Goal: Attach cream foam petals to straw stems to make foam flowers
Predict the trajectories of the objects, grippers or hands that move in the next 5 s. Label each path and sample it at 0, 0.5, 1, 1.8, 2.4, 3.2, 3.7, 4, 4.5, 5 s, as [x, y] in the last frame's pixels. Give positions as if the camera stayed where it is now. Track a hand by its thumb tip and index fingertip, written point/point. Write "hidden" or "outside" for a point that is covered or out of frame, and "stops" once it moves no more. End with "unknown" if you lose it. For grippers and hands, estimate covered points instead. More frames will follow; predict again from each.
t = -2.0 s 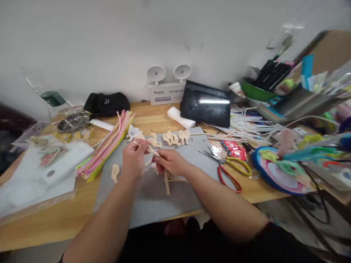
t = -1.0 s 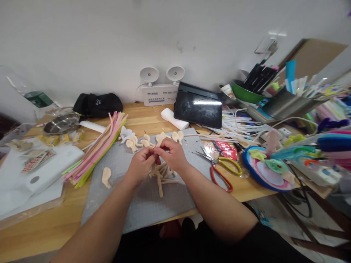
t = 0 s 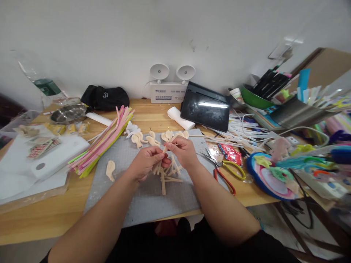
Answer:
cream pipe-cleaner petal piece: [164, 152] [164, 155] [157, 146] [150, 144] [147, 143] [149, 142] [153, 140] [161, 147] [162, 149] [159, 150]
left hand: [167, 155]/[163, 157] [167, 154]/[165, 156] [158, 146]/[158, 147] [153, 143]/[149, 145] [148, 141]/[146, 144] [152, 143]/[151, 145] [155, 144]/[157, 146] [162, 150]/[163, 153] [163, 150]/[160, 153] [161, 149]/[157, 153]
right hand: [166, 144]/[167, 150] [166, 144]/[171, 149] [162, 148]/[164, 150] [166, 151]/[161, 152] [171, 147]/[167, 145] [154, 150]/[154, 160] [156, 153]/[156, 156] [164, 145]/[166, 147] [164, 147]/[166, 147] [163, 151]/[157, 149]

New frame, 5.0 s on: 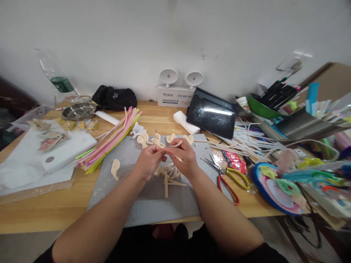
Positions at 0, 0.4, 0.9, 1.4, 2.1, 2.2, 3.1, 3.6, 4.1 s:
cream pipe-cleaner petal piece: [165, 151] [168, 158] [174, 164] [174, 164] [174, 164] [174, 166] [168, 164] [171, 162] [168, 167]
left hand: [167, 150]/[163, 154] [168, 155]/[166, 162] [174, 166]/[176, 170] [174, 166]/[174, 170] [175, 165]/[172, 171] [175, 167]/[173, 173] [166, 167]/[168, 172] [168, 171]/[169, 175] [171, 171]/[173, 176]
right hand: [170, 153]/[163, 150] [171, 158]/[168, 156] [174, 163]/[174, 163] [176, 166]/[173, 164] [177, 165]/[175, 163] [178, 168]/[176, 166] [173, 166]/[169, 156] [172, 168]/[174, 170] [173, 168]/[172, 168]

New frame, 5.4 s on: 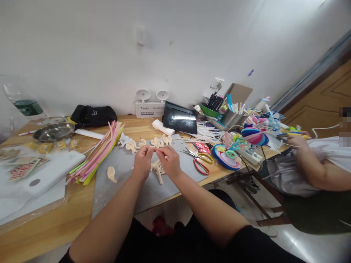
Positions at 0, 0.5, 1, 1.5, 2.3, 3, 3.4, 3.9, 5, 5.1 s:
cream pipe-cleaner petal piece: [155, 148] [162, 154] [159, 158] [152, 142] [152, 146] [154, 149] [155, 151] [156, 151] [150, 144] [149, 145]
right hand: [157, 152]/[155, 152] [165, 149]/[167, 152] [164, 159]/[167, 160] [153, 146]/[154, 150] [155, 146]/[156, 150] [155, 147]/[157, 148] [157, 148]/[153, 143] [157, 154]/[154, 151] [156, 145]/[154, 144] [156, 145]/[154, 144]

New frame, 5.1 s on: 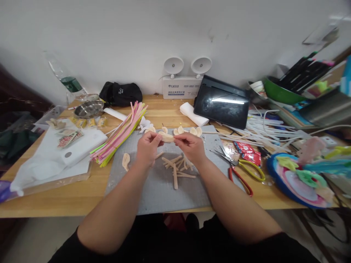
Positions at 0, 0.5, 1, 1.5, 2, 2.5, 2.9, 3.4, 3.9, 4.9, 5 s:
cream pipe-cleaner petal piece: [167, 138] [177, 147] [174, 141] [173, 140] [173, 139] [177, 150] [172, 140] [170, 139] [169, 139] [178, 151] [179, 148]
left hand: [162, 135]/[160, 138] [179, 147]/[178, 151] [175, 144]/[173, 150] [172, 143]/[172, 150] [171, 142]/[171, 149] [176, 155]/[172, 161] [170, 142]/[171, 148] [172, 141]/[170, 151] [171, 144]/[169, 151] [177, 152]/[175, 159] [176, 150]/[174, 159]
right hand: [176, 140]/[174, 138] [178, 146]/[175, 146] [178, 142]/[176, 136] [178, 141]/[176, 139] [178, 141]/[177, 142] [177, 149]/[179, 150] [175, 143]/[176, 146] [175, 144]/[171, 144] [174, 143]/[172, 145] [177, 153]/[177, 151] [176, 150]/[178, 149]

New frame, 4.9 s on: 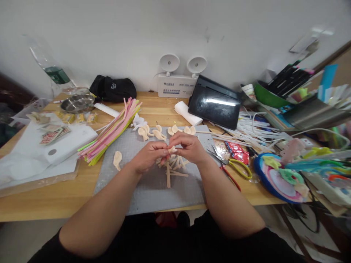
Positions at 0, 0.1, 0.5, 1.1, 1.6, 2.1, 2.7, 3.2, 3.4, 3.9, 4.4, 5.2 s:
cream pipe-cleaner petal piece: [172, 150] [172, 147] [167, 140] [165, 147] [157, 138] [155, 132] [173, 141] [173, 141] [171, 142] [177, 139] [171, 138] [166, 139]
left hand: [170, 151]/[168, 158] [170, 149]/[167, 158] [162, 144]/[163, 149] [165, 149]/[165, 156] [165, 140]/[163, 138] [163, 137]/[162, 139] [173, 149]/[171, 156] [171, 147]/[168, 156] [171, 147]/[169, 155] [172, 147]/[170, 156] [169, 145]/[167, 155] [164, 144]/[162, 146]
right hand: [170, 152]/[170, 150] [169, 149]/[171, 148] [165, 142]/[167, 142] [167, 149]/[165, 149] [167, 141]/[168, 142] [163, 142]/[164, 143] [174, 134]/[171, 139] [174, 134]/[172, 145] [170, 138]/[171, 149] [172, 138]/[171, 148] [170, 139]/[173, 143] [166, 143]/[172, 148]

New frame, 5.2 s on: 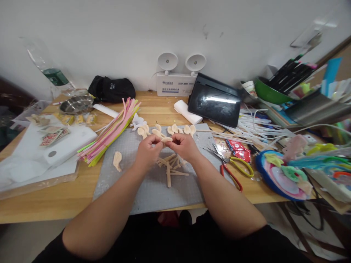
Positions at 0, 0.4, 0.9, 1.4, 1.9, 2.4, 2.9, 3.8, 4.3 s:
cream pipe-cleaner petal piece: [166, 139] [169, 137] [175, 141] [168, 142] [106, 162] [109, 167] [112, 165] stops
short cream pipe-cleaner strips: hidden hidden hidden hidden [147, 159] [147, 159] [152, 157] [174, 134] [169, 138]
left hand: [163, 143]/[162, 145] [169, 145]/[167, 152] [173, 149]/[167, 154] [171, 147]/[166, 151] [107, 168]/[105, 166] [108, 168]/[108, 171] [144, 161]/[144, 161] [167, 139]/[165, 140] [166, 140]/[165, 142]
right hand: [165, 143]/[171, 147] [169, 138]/[172, 143] [168, 138]/[171, 146] [176, 133]/[176, 143] [176, 132]/[175, 139] [163, 150]/[159, 149] [160, 157]/[159, 154] [183, 129]/[185, 128] [174, 137]/[173, 137]

